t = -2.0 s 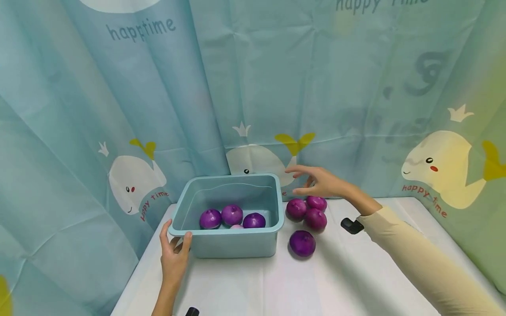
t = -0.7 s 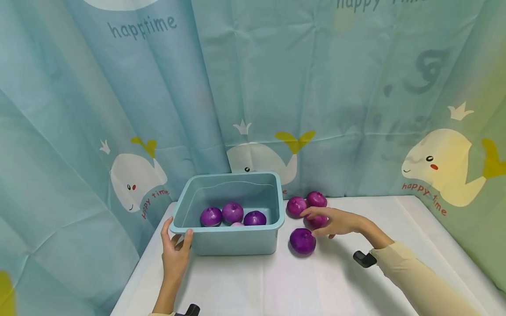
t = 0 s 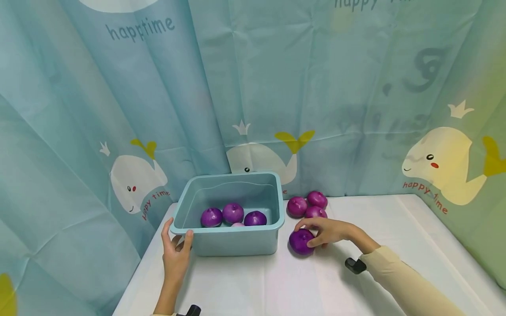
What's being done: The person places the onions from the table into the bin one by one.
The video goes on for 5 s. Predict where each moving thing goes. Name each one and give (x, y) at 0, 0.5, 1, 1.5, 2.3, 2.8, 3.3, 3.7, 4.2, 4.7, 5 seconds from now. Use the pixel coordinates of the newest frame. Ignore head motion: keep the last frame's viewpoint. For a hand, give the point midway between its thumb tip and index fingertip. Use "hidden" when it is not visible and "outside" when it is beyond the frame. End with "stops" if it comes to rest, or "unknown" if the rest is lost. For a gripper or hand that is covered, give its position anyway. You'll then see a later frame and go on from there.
dark purple onion: (301, 242) (301, 243) (301, 242) (307, 230) (316, 162) (318, 158) (307, 160) (286, 165) (253, 174) (236, 189) (234, 191)
right hand: (302, 240) (302, 240) (301, 240) (306, 230) (317, 163) (320, 158) (308, 160) (286, 164) (250, 173) (231, 187) (230, 191)

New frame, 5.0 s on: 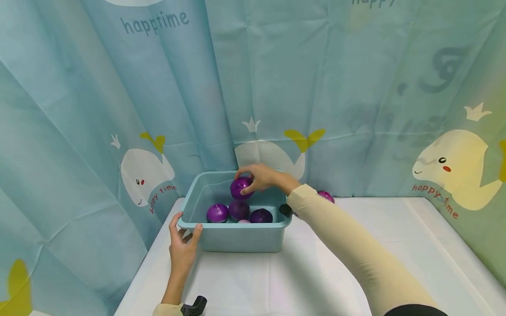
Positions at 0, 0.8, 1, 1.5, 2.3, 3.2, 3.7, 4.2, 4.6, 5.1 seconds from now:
dark purple onion: (242, 188) (245, 210) stops
right hand: (238, 187) (236, 185) (238, 184) (250, 177) (309, 179) (324, 202) (323, 216) stops

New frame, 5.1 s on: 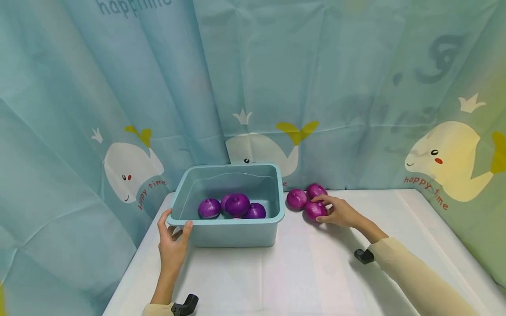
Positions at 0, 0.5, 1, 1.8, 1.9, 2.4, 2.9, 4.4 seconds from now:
magenta onion: (315, 212) (321, 199) (328, 171) (325, 150) (321, 150) (279, 155) (246, 166) (208, 205)
right hand: (315, 212) (320, 201) (328, 173) (325, 152) (322, 151) (279, 157) (244, 167) (219, 173)

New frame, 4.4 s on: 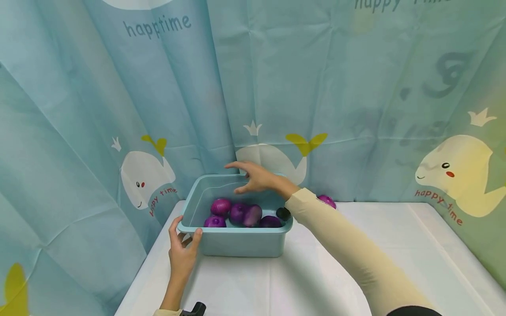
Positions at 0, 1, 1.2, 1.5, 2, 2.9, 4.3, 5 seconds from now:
magenta onion: (327, 203) (327, 203) (327, 203) (327, 203) (326, 204) (326, 205) (330, 186) (336, 157)
right hand: (229, 181) (302, 175) (308, 179) (315, 186) (321, 201) (324, 206) (328, 189) (335, 158)

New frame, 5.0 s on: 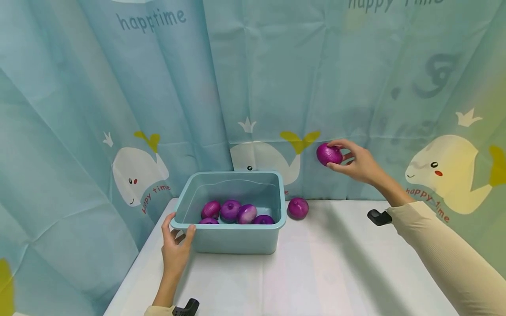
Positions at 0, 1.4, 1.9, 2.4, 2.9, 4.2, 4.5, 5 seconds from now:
magenta onion: (329, 154) (238, 177) (235, 186) (244, 200) stops
right hand: (328, 156) (235, 179) (232, 188) (231, 176) (260, 169) (296, 179) (295, 194) (295, 208)

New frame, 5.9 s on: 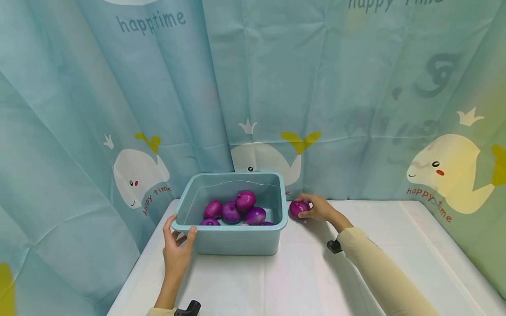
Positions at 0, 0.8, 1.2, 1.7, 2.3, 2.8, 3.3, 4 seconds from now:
magenta onion: (299, 209) (300, 207) (307, 192) (317, 171) (311, 166) (273, 167) (242, 178) (228, 187)
right hand: (298, 210) (298, 208) (306, 194) (317, 173) (310, 167) (271, 168) (238, 179) (225, 188)

